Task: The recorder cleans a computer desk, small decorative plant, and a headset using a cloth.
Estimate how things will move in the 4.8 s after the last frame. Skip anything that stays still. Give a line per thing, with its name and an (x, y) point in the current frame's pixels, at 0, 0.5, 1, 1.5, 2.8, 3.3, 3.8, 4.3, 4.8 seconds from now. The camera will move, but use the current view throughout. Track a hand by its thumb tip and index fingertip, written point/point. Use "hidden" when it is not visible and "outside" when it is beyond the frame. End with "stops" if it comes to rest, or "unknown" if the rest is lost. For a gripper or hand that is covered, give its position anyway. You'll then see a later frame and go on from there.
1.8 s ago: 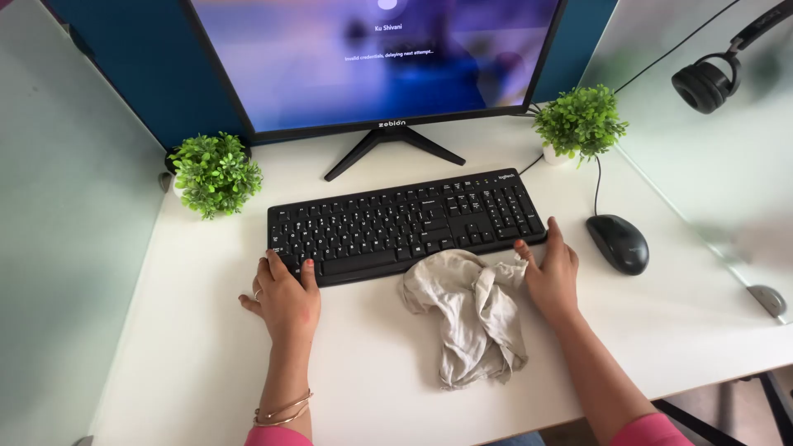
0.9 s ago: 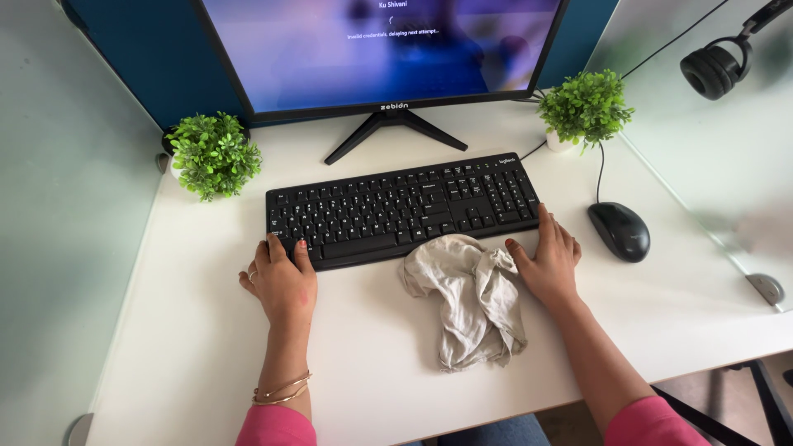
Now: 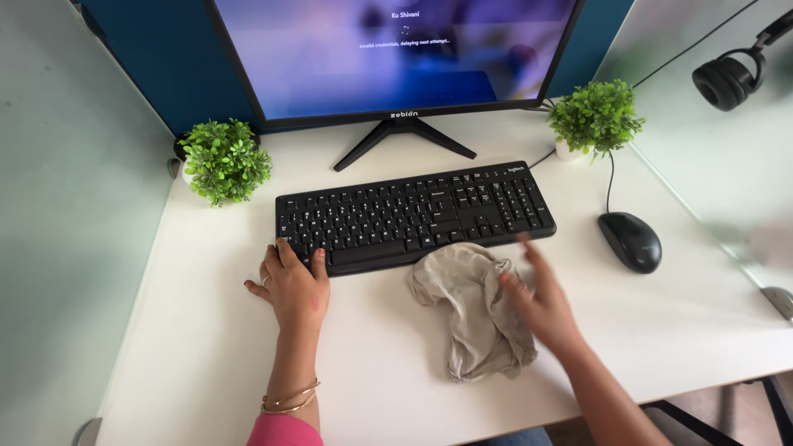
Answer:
off-white cleaning cloth: (475, 307) (476, 226) (403, 244) (347, 298) (275, 217) (224, 211) stops
small green plant in white pot: (224, 162) (224, 162) (224, 162) (224, 162) (224, 162) (224, 162) (241, 166) (267, 181) (223, 201)
left hand: (320, 254)/(277, 241) (331, 256)/(292, 236) (319, 254)/(286, 237) (260, 259)/(233, 244) (226, 238)/(213, 220) (214, 240)/(200, 221) (211, 238)/(202, 222) (208, 235)/(208, 226) (207, 236)/(226, 219)
right hand: (502, 277)/(521, 237) (476, 265)/(461, 250) (419, 280)/(411, 267) (371, 313)/(362, 289) (325, 245)/(318, 225) (281, 172)/(288, 142) (279, 171)/(289, 175) (310, 158)/(306, 160) (278, 168)/(269, 173)

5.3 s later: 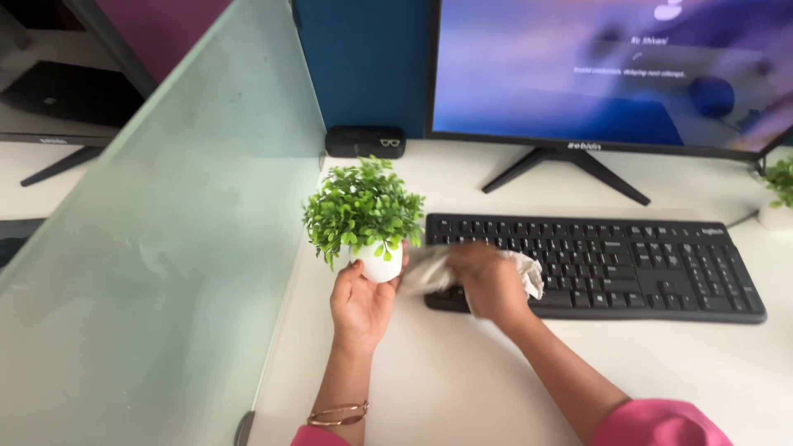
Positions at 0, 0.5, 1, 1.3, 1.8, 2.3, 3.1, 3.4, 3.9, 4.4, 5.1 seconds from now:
off-white cleaning cloth: (461, 270) (428, 296) (399, 283) (416, 277) (413, 290) (384, 280) (401, 281) (390, 282) (390, 280) (393, 274) (398, 278)
small green plant in white pot: (365, 219) (380, 248) (368, 230) (374, 242) (384, 235) (338, 239) (368, 238) (350, 235) (365, 225) (364, 238) (359, 241)
left hand: (357, 260)/(377, 237) (355, 272)/(391, 256) (354, 261)/(385, 242) (348, 270)/(382, 246) (366, 265)/(386, 245) (351, 262)/(384, 244) (331, 266)/(397, 246) (326, 272)/(385, 247) (378, 264)/(386, 241) (359, 276)/(384, 248) (339, 273)/(375, 243)
right hand: (458, 270)/(450, 259) (420, 273)/(415, 256) (403, 258)/(409, 236) (420, 259)/(411, 253) (422, 259)/(414, 247) (381, 293)/(363, 265) (377, 293)/(366, 272) (381, 305)/(358, 296) (400, 276)/(395, 245) (400, 274)/(393, 247) (404, 264)/(401, 245)

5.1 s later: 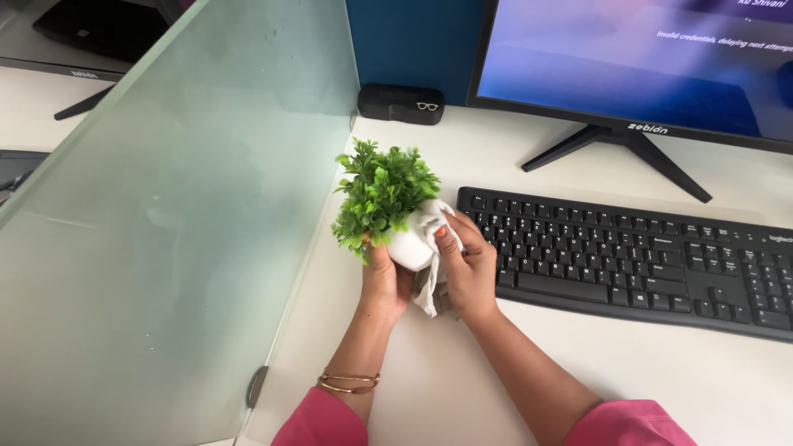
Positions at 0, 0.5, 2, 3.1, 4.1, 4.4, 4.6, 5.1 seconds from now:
off-white cleaning cloth: (434, 245) (421, 250) (415, 279) (407, 229) (451, 241) (439, 211) (504, 179) (396, 231)
small green plant in white pot: (389, 206) (395, 204) (399, 209) (397, 181) (395, 187) (392, 195) (398, 213) (411, 205)
left hand: (365, 237)/(404, 211) (380, 227)/(411, 219) (374, 234)/(384, 220) (371, 212)/(409, 199) (396, 211)/(388, 188) (391, 228)/(367, 183) (368, 218)/(346, 178) (385, 226)/(373, 193)
right hand: (433, 235)/(432, 215) (422, 243)/(423, 220) (400, 261)/(412, 231) (415, 261)/(429, 198) (453, 230)/(482, 206) (452, 213)/(439, 202) (513, 197)/(495, 169) (415, 270)/(373, 269)

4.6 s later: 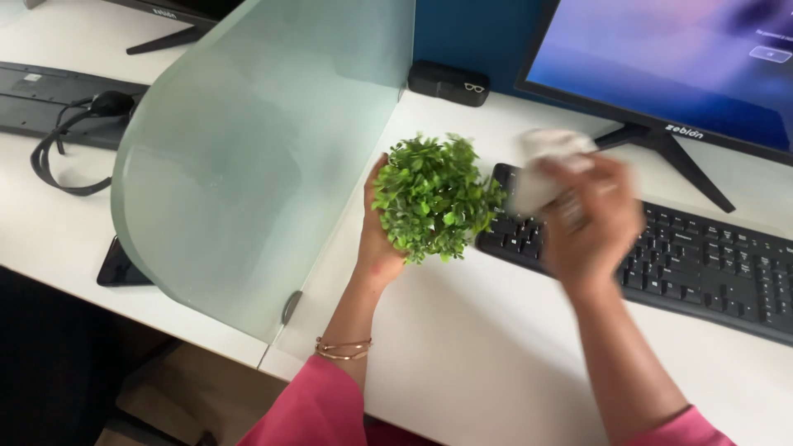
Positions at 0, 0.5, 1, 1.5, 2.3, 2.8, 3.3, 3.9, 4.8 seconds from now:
off-white cleaning cloth: (548, 173) (439, 210) (452, 212) (489, 152) (424, 242) (432, 208) (479, 161) (521, 203) (428, 276)
small green plant in white pot: (434, 198) (447, 193) (440, 188) (456, 215) (445, 190) (436, 190) (438, 204) (420, 195) (387, 174)
left hand: (407, 198)/(387, 160) (421, 209)/(410, 178) (449, 236)/(394, 163) (444, 230)/(426, 179) (440, 229)/(411, 174) (433, 216)/(418, 171) (408, 196)/(420, 179) (403, 199)/(399, 168) (403, 220)/(395, 199)
right hand: (553, 192)/(541, 162) (451, 249)/(414, 242) (479, 246)/(441, 241) (503, 179)/(487, 165) (443, 281)/(415, 278) (476, 235)/(451, 230) (484, 185)/(467, 165) (520, 188)/(512, 157) (446, 296)/(436, 275)

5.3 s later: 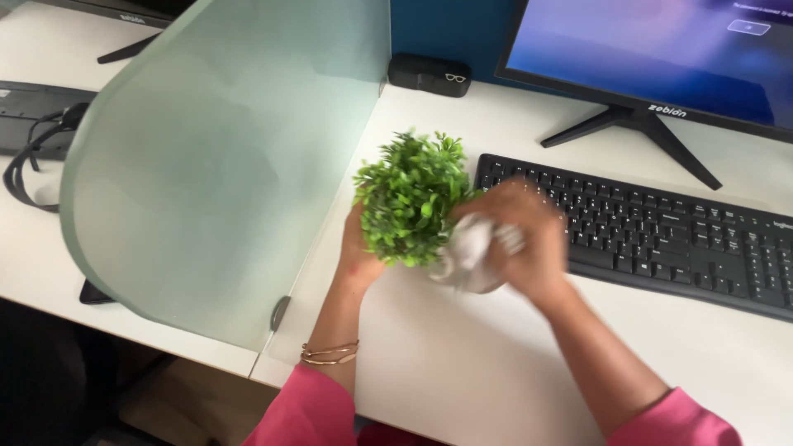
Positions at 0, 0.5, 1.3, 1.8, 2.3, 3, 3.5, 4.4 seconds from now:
off-white cleaning cloth: (473, 254) (477, 261) (411, 227) (434, 222) (447, 248) (487, 226) (426, 248) (458, 241)
small green plant in white pot: (414, 199) (414, 207) (440, 209) (404, 206) (384, 202) (386, 193) (364, 181) (392, 199)
left hand: (410, 219)/(394, 185) (413, 229)/(394, 186) (420, 230)/(411, 193) (384, 202)/(389, 181) (388, 218)/(390, 201) (369, 215)/(381, 194) (379, 221)/(374, 190) (388, 217)/(388, 194)
right hand: (498, 230)/(481, 213) (463, 278)/(441, 259) (429, 276)/(396, 248) (426, 275)/(427, 230) (455, 250)/(446, 226) (517, 210)/(504, 186) (467, 256)/(450, 236) (449, 274)/(440, 249)

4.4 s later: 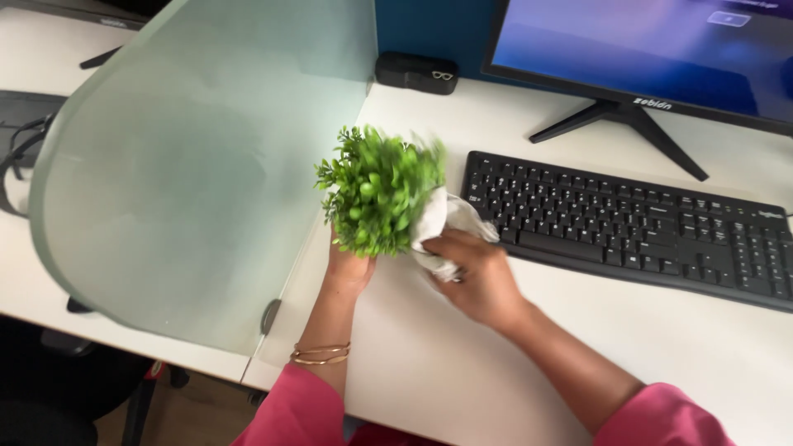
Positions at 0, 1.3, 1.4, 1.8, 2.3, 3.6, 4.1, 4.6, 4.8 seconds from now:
off-white cleaning cloth: (446, 233) (500, 158) (431, 192) (490, 150) (442, 166) (516, 125) (481, 134) (534, 141) (543, 136)
small green plant in white pot: (379, 192) (417, 218) (394, 218) (422, 220) (406, 220) (350, 129) (375, 140) (373, 135) (374, 124)
left hand: (375, 210)/(375, 187) (401, 225)/(389, 189) (398, 222)/(382, 185) (410, 234)/(400, 197) (410, 224)/(387, 183) (350, 159)/(345, 139) (367, 160)/(368, 146) (375, 159)/(368, 145) (373, 151)/(369, 139)
right hand: (438, 266)/(428, 241) (485, 193)/(488, 164) (430, 250)/(419, 216) (479, 190)/(474, 161) (445, 236)/(427, 204) (561, 101)/(540, 122) (459, 166)/(455, 166) (603, 141)/(606, 123) (605, 125)/(600, 99)

